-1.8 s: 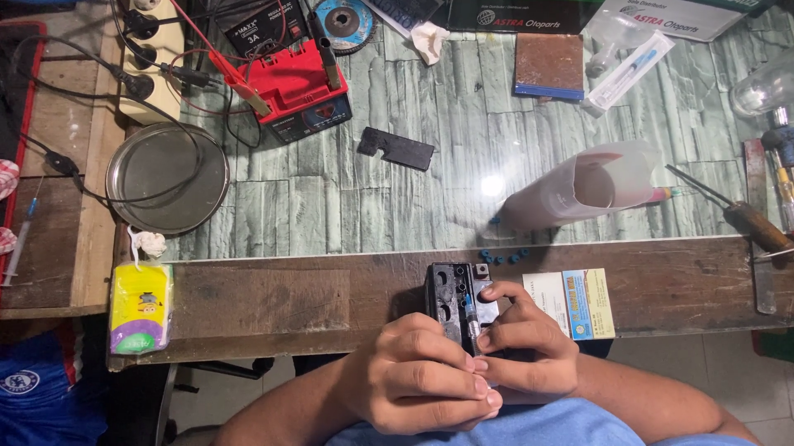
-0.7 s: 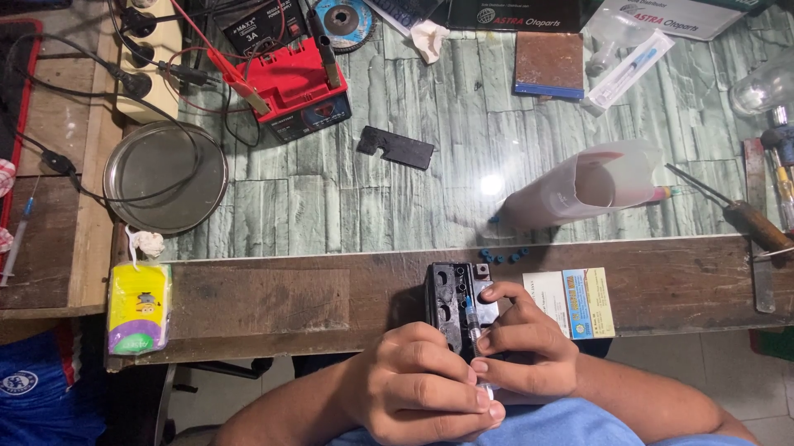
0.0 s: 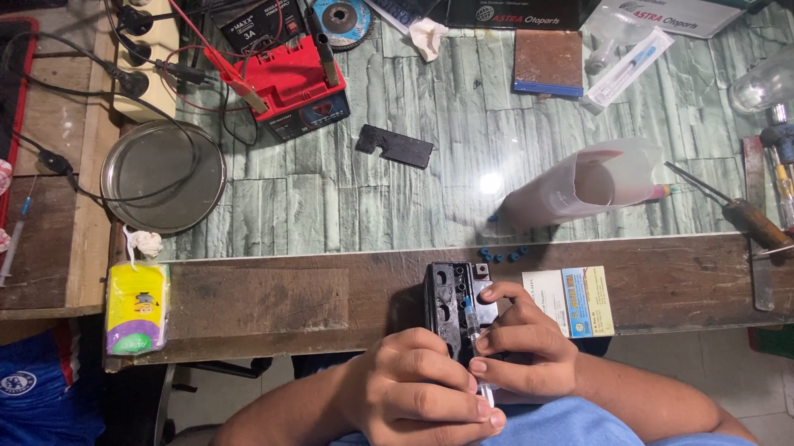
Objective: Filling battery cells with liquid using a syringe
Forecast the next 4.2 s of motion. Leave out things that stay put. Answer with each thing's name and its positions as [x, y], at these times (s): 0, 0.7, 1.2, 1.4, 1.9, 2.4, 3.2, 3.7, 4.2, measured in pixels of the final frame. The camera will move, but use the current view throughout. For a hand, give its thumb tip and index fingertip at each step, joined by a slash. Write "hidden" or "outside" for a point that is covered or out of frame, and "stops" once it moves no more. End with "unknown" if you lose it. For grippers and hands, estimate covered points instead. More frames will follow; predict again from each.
clear syringe with blue needle hub: [478, 351] [478, 363] [487, 373] [517, 371] [688, 255] [767, 176] [747, 153] [735, 159] [712, 161]
small black battery with open cells: [457, 304] [457, 304] [457, 317] [454, 311] [447, 295] [446, 266] [435, 248] [427, 236] [425, 229]
left hand: [493, 410]/[493, 424] [488, 423]/[498, 386] [457, 389]/[455, 250] [458, 381]/[452, 253] [439, 358]/[445, 239] [421, 324]/[448, 216] [393, 300]/[446, 178] [387, 274]/[426, 200] [390, 292]/[416, 194]
right hand: [476, 366]/[475, 368] [489, 383]/[476, 368] [473, 378]/[485, 382] [510, 388]/[529, 386] [684, 267]/[703, 239] [792, 179]/outside [745, 153]/outside [751, 154]/outside [730, 153]/[792, 138]

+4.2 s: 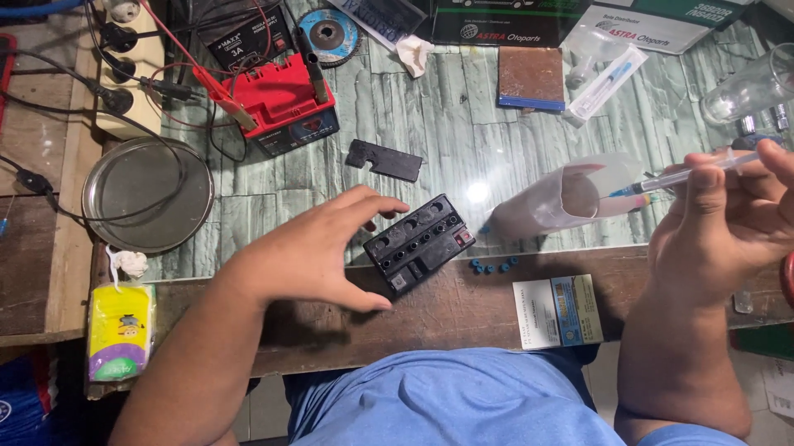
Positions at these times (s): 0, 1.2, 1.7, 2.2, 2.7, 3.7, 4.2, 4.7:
clear syringe with blue needle hub: [690, 175] [665, 170] [609, 159] [600, 168] [606, 155] [598, 162] [589, 163] [595, 160]
small black battery with open cells: [419, 245] [440, 247] stops
left hand: [385, 308]/[408, 209] [417, 273]/[431, 134] [584, 165]/[597, 145] [561, 165]/[576, 151] [593, 174]/[575, 142] [602, 170]/[581, 132] [594, 169]/[570, 139] [594, 172]/[590, 147]
right hand: [707, 167]/[762, 153] [674, 182]/[664, 155] [619, 167]/[617, 155] [612, 166]/[590, 164] [633, 181]/[599, 135] [606, 170]/[604, 158] [601, 165]/[606, 160] [606, 170]/[623, 155]

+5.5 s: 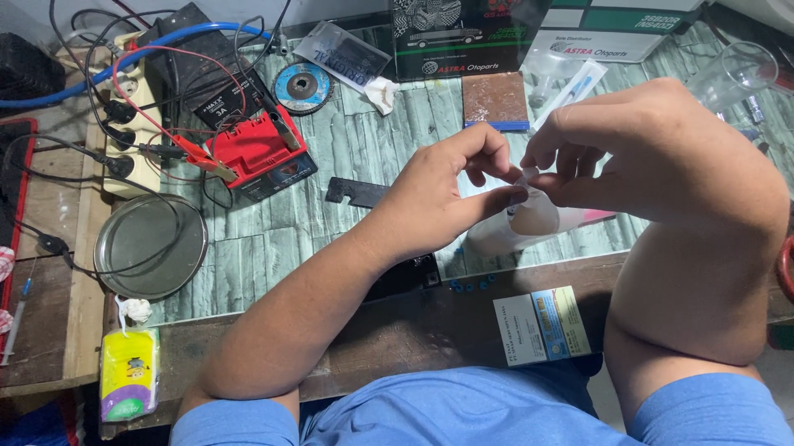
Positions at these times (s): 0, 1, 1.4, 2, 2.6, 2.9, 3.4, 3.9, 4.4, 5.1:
clear syringe with blue needle hub: [524, 183] [524, 183] [524, 184] [521, 172] [531, 151] [571, 127] [588, 132] [541, 268] [530, 270] [485, 253]
small black battery with open cells: [408, 276] [408, 276] [408, 276] [408, 276] [408, 276] [408, 276] [408, 276] [391, 268] stops
left hand: [523, 197]/[502, 178] [523, 197]/[502, 175] [522, 198]/[504, 173] [511, 169]/[496, 152] [510, 183]/[497, 122] [407, 294]/[427, 219] [382, 246]/[405, 223] [390, 258]/[420, 233] stops
right hand: [544, 187]/[546, 177] [544, 182]/[543, 170] [539, 183]/[540, 168] [548, 194]/[524, 137] [541, 183]/[523, 108] [573, 163]/[592, 51] [569, 146]/[682, 20] [515, 275]/[597, 262] [509, 279]/[581, 261] [473, 263]/[523, 244]

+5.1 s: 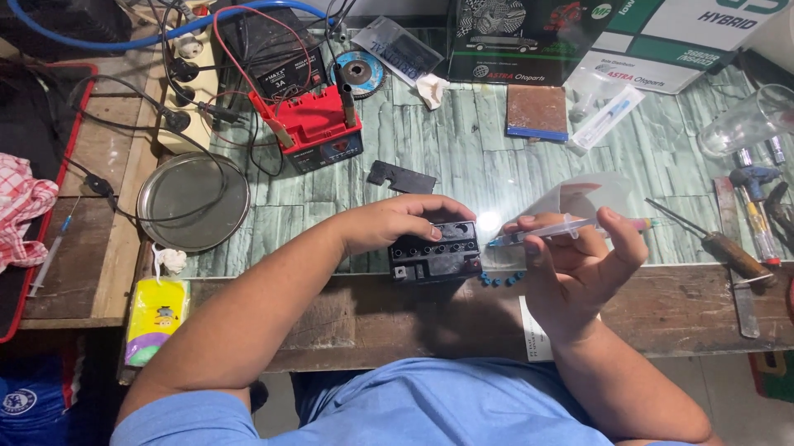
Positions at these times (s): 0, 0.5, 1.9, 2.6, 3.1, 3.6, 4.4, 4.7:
clear syringe with blue needle hub: [550, 232] [531, 225] [514, 229] [640, 234] [700, 198] [629, 199] [638, 212] [626, 210]
small black battery with open cells: [434, 253] [434, 253] [435, 252] [435, 254] [489, 257] stops
left hand: [437, 235]/[472, 220] [433, 234]/[471, 215] [435, 234]/[471, 216] [452, 230]/[464, 217] [521, 228]/[514, 229] [633, 216]/[652, 181] [629, 212]/[657, 197] [627, 201]/[639, 188]
right hand: [533, 242]/[593, 223] [505, 240]/[570, 207] [504, 237]/[546, 203] [628, 239]/[712, 234] [688, 206]/[783, 186] [622, 213]/[673, 178] [596, 226]/[621, 194] [597, 211]/[607, 192]

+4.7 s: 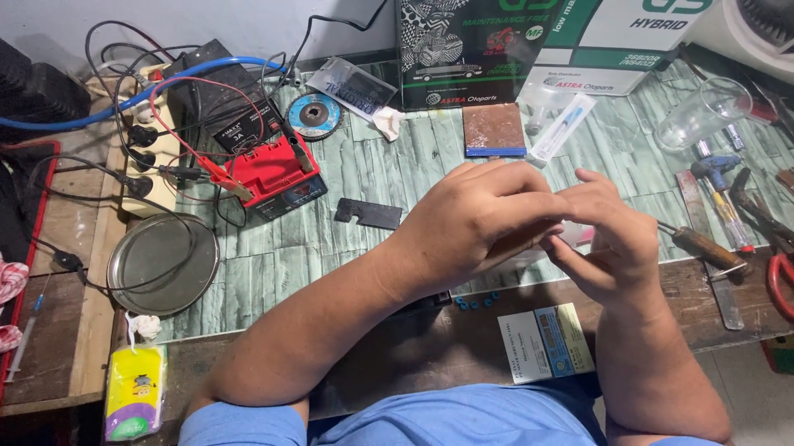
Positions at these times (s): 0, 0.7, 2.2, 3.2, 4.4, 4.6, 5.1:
clear syringe with blue needle hub: [568, 232] [542, 228] [545, 210] [550, 203] [550, 199] [551, 199] [553, 210]
left hand: [559, 229]/[569, 215] [552, 214]/[573, 193] [558, 213]/[553, 200] [555, 208]/[555, 194] [552, 204]/[554, 189] [554, 204]/[554, 192] [516, 269]/[514, 206]
right hand: [549, 231]/[553, 213] [559, 221]/[566, 199] [541, 224]/[557, 207] [540, 225]/[555, 206] [540, 224]/[554, 208] [539, 226]/[553, 207] [548, 219]/[588, 186]

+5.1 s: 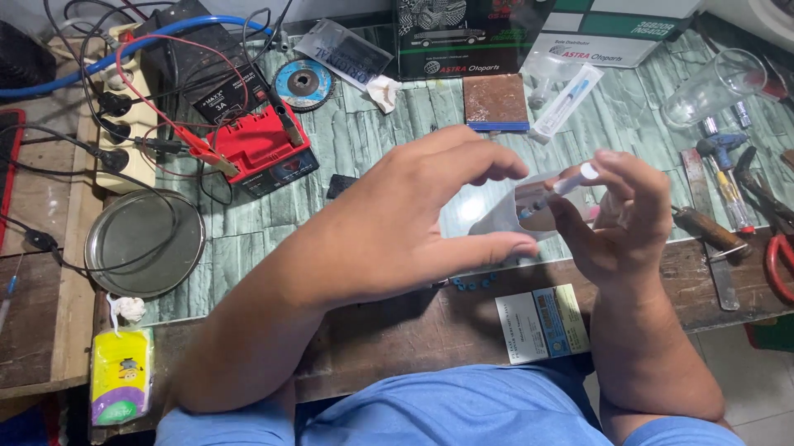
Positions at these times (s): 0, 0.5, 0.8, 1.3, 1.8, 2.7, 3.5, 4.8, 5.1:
clear syringe with blue needle hub: [561, 188] [590, 192] [597, 188] [620, 174] [675, 174] [507, 271] [484, 257] stops
small black battery with open cells: [422, 290] [422, 290] [422, 290] [387, 264] [392, 271] [377, 270] [371, 273] stops
left hand: [529, 253]/[526, 184] [419, 183]/[410, 187] [395, 222]/[392, 228] [391, 235]/[404, 233] [401, 246]/[421, 228] [401, 242]/[428, 216] [390, 234]/[424, 229] [391, 235]/[429, 236] [392, 233]/[429, 236]
right hand: [554, 198]/[600, 163] [583, 203]/[630, 176] [587, 204]/[649, 169] [604, 189]/[677, 156] [678, 172]/[783, 162] [504, 279]/[569, 287] [475, 266]/[531, 265] [484, 259]/[531, 255] [483, 262]/[532, 258]

